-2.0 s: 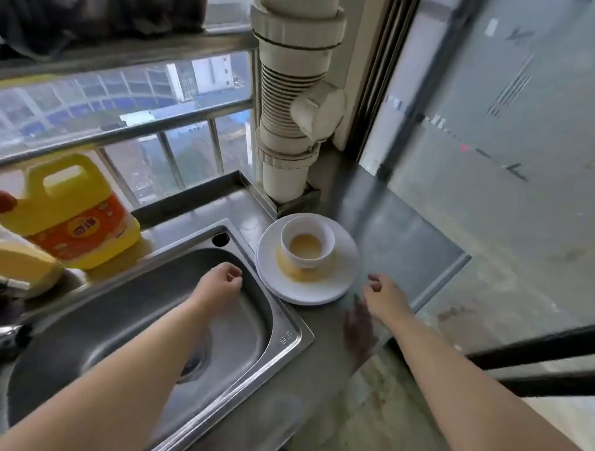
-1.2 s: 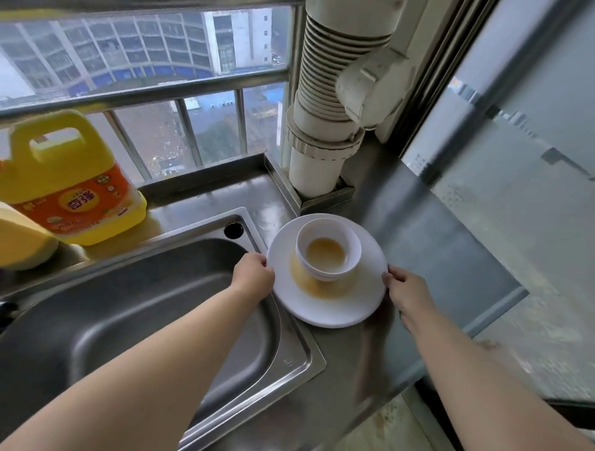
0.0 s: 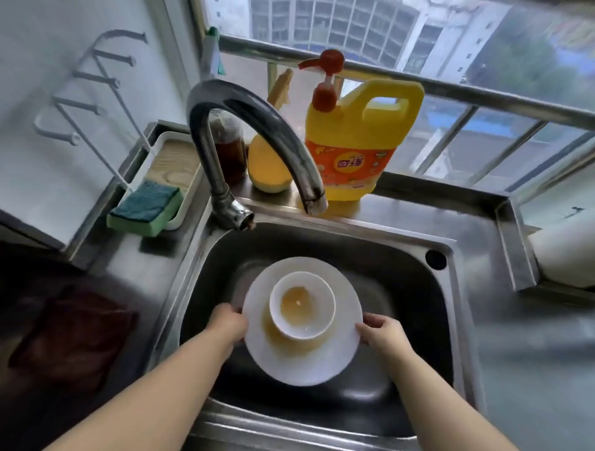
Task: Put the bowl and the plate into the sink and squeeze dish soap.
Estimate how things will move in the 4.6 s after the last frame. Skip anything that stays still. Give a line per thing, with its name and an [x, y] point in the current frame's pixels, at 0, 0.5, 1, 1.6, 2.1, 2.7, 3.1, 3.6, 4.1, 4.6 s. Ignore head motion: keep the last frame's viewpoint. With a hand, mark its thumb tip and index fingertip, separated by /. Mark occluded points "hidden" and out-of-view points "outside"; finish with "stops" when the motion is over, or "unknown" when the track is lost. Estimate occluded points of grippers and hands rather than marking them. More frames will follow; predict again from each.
white plate: [302, 323] [282, 324] [278, 319] stops
small white bowl: [302, 305] [280, 311] stops
yellow dish soap jug with red pump: [354, 142] [354, 142] [354, 142] [356, 156] [416, 299] [362, 363] [370, 357] [365, 357] stops
left hand: [247, 324]/[244, 316] [237, 327]/[237, 322] [241, 313]/[239, 298] [261, 277]/[270, 279] [295, 315]/[304, 321] [326, 294]/[325, 314] [321, 301]/[332, 325] [319, 314]/[325, 332] [320, 315]/[321, 324] [321, 309]/[320, 322]
right hand: [351, 326]/[353, 320] [328, 327]/[329, 319] [372, 251]/[374, 230] [378, 114]/[387, 97] [420, 255]/[435, 257] [355, 336]/[360, 327] [359, 337]/[363, 325] [354, 345]/[356, 327] stops

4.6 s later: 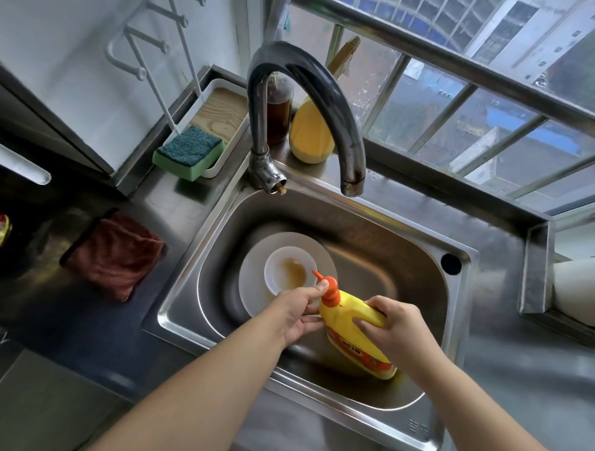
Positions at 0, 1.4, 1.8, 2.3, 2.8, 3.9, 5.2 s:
yellow dish soap jug with red pump: [358, 333] [344, 346] [343, 346] [350, 342] [347, 344] [352, 343] [393, 143]
left hand: [329, 283]/[325, 294] [296, 308]/[292, 322] [298, 310]/[294, 326] [314, 306]/[300, 315] [311, 310]/[308, 324] [329, 313]/[319, 323] [232, 261]/[226, 268]
right hand: [353, 318]/[358, 304] [326, 331]/[327, 318] [330, 336]/[332, 322] [342, 336]/[348, 322] [342, 343]/[348, 327] [357, 351]/[363, 332] [425, 77]/[434, 73]

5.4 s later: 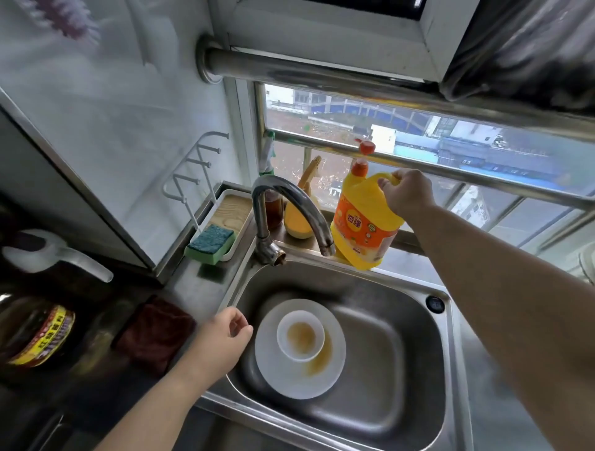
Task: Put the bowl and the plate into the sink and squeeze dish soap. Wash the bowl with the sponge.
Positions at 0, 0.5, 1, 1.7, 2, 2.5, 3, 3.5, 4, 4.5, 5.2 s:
small white bowl: [300, 336] [300, 336] [300, 336] [300, 336] [300, 336] [300, 336] [300, 336] [300, 336] [299, 335] [306, 334] [313, 324]
yellow dish soap jug with red pump: [366, 220] [402, 228] stops
green scouring sponge: [210, 244] [210, 244] [210, 244] [210, 244] [210, 244] [267, 310] [334, 360] [338, 368] [339, 365] [356, 359] [365, 350]
left hand: [249, 324]/[245, 330] [262, 325]/[257, 331] [258, 332]/[254, 340] [202, 268]/[199, 275] [205, 243]/[203, 252] [254, 318]/[249, 309] [289, 361]/[292, 356] [282, 331]/[276, 327] [276, 333]/[274, 331] [285, 329]/[283, 331] [299, 327]/[294, 312]
right hand: [380, 174]/[388, 176] [414, 191]/[433, 180] [379, 250]/[383, 237] [292, 339]/[290, 330] [269, 345]/[269, 337] [275, 317]/[293, 314] [324, 361]/[343, 359] [337, 376]/[338, 368] [334, 362]/[334, 364] [344, 350]/[363, 340] [361, 352]/[379, 331]

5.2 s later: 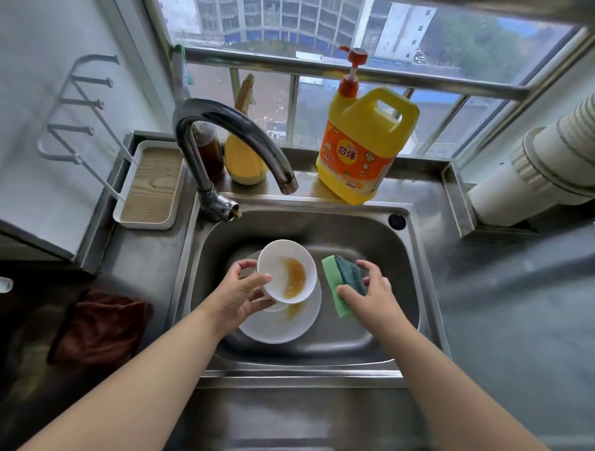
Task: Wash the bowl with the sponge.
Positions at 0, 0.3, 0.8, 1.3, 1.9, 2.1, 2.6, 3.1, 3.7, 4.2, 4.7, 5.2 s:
small white bowl: [286, 272] [277, 273] [256, 267] [269, 274] [277, 283] [279, 276] [282, 270] [283, 264] [280, 271] [282, 273] [282, 267] [290, 263]
green scouring sponge: [344, 282] [310, 276] [312, 286] [287, 289] [286, 277] [281, 291] [292, 278] [290, 276] [287, 264] [281, 297] [287, 288] [288, 281]
left hand: [272, 278]/[263, 265] [271, 275]/[260, 256] [261, 285]/[252, 246] [267, 279]/[258, 251] [267, 276]/[272, 252] [268, 274]/[266, 248] [269, 264]/[275, 241] [281, 264]/[269, 243] [268, 260]/[287, 241] [276, 257]/[279, 241] [278, 265]/[285, 259] [290, 256]/[290, 260]
right hand: [340, 285]/[353, 261] [311, 287]/[312, 260] [308, 294]/[314, 271] [281, 292]/[283, 268] [303, 289]/[291, 280] [283, 296]/[272, 283] [314, 303]/[293, 286] [275, 298]/[280, 286] [305, 271]/[292, 266] [271, 304]/[262, 281] [268, 274]/[267, 269] [295, 294]/[277, 278]

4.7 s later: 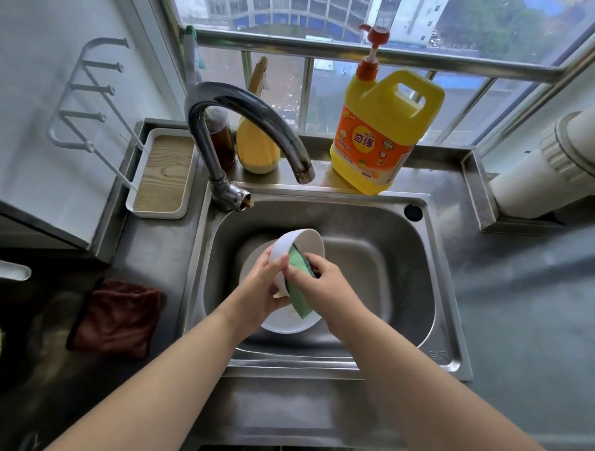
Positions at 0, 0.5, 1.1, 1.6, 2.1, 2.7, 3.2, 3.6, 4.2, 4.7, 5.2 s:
small white bowl: [296, 259] [304, 254] [295, 248] [299, 249] [286, 260] [298, 238] [294, 248] [290, 251] [295, 246] [299, 267] [291, 244]
green scouring sponge: [300, 280] [302, 273] [290, 284] [300, 283] [289, 284] [300, 278] [307, 275] [294, 275] [294, 281] [306, 253] [294, 278]
left hand: [292, 256]/[298, 250] [304, 247]/[303, 252] [295, 246]/[293, 243] [299, 257]/[300, 245] [305, 237]/[285, 231] [299, 247]/[301, 229] [300, 243]/[301, 228] [293, 232]/[301, 224] [299, 246]/[295, 218] [299, 250]/[314, 250] [291, 236]/[291, 216]
right hand: [282, 266]/[280, 260] [308, 286]/[290, 269] [281, 273]/[270, 258] [293, 266]/[278, 254] [288, 296]/[266, 281] [292, 261]/[279, 248] [305, 257]/[288, 246] [292, 288]/[272, 272] [283, 272]/[272, 254] [317, 258]/[298, 250] [284, 267]/[266, 252]

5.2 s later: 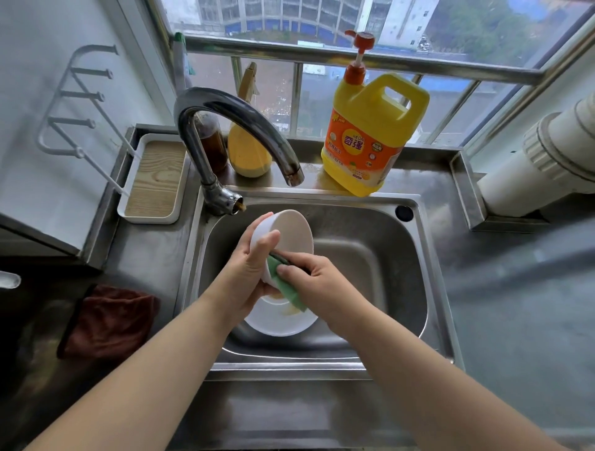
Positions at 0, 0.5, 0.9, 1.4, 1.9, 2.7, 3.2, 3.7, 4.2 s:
small white bowl: [283, 245] [285, 258] [291, 259] [284, 253] [283, 250] [278, 237] [277, 228] [281, 239] [281, 245]
green scouring sponge: [286, 280] [305, 239] [297, 243] [297, 265] [291, 267] [281, 273] [282, 266] [287, 221] [293, 230]
left hand: [283, 238]/[283, 218] [276, 227]/[297, 237] [287, 242]/[300, 234] [289, 249]/[287, 219] [281, 228]/[285, 218] [280, 237]/[279, 206] [278, 220]/[280, 196] [271, 213]/[287, 209] [282, 232]/[290, 214]
right hand: [276, 269]/[258, 254] [317, 256]/[296, 244] [309, 260]/[296, 246] [294, 245]/[276, 247] [302, 280]/[281, 274] [275, 261]/[255, 257] [273, 266]/[260, 245] [302, 242]/[280, 227] [304, 247]/[289, 234]

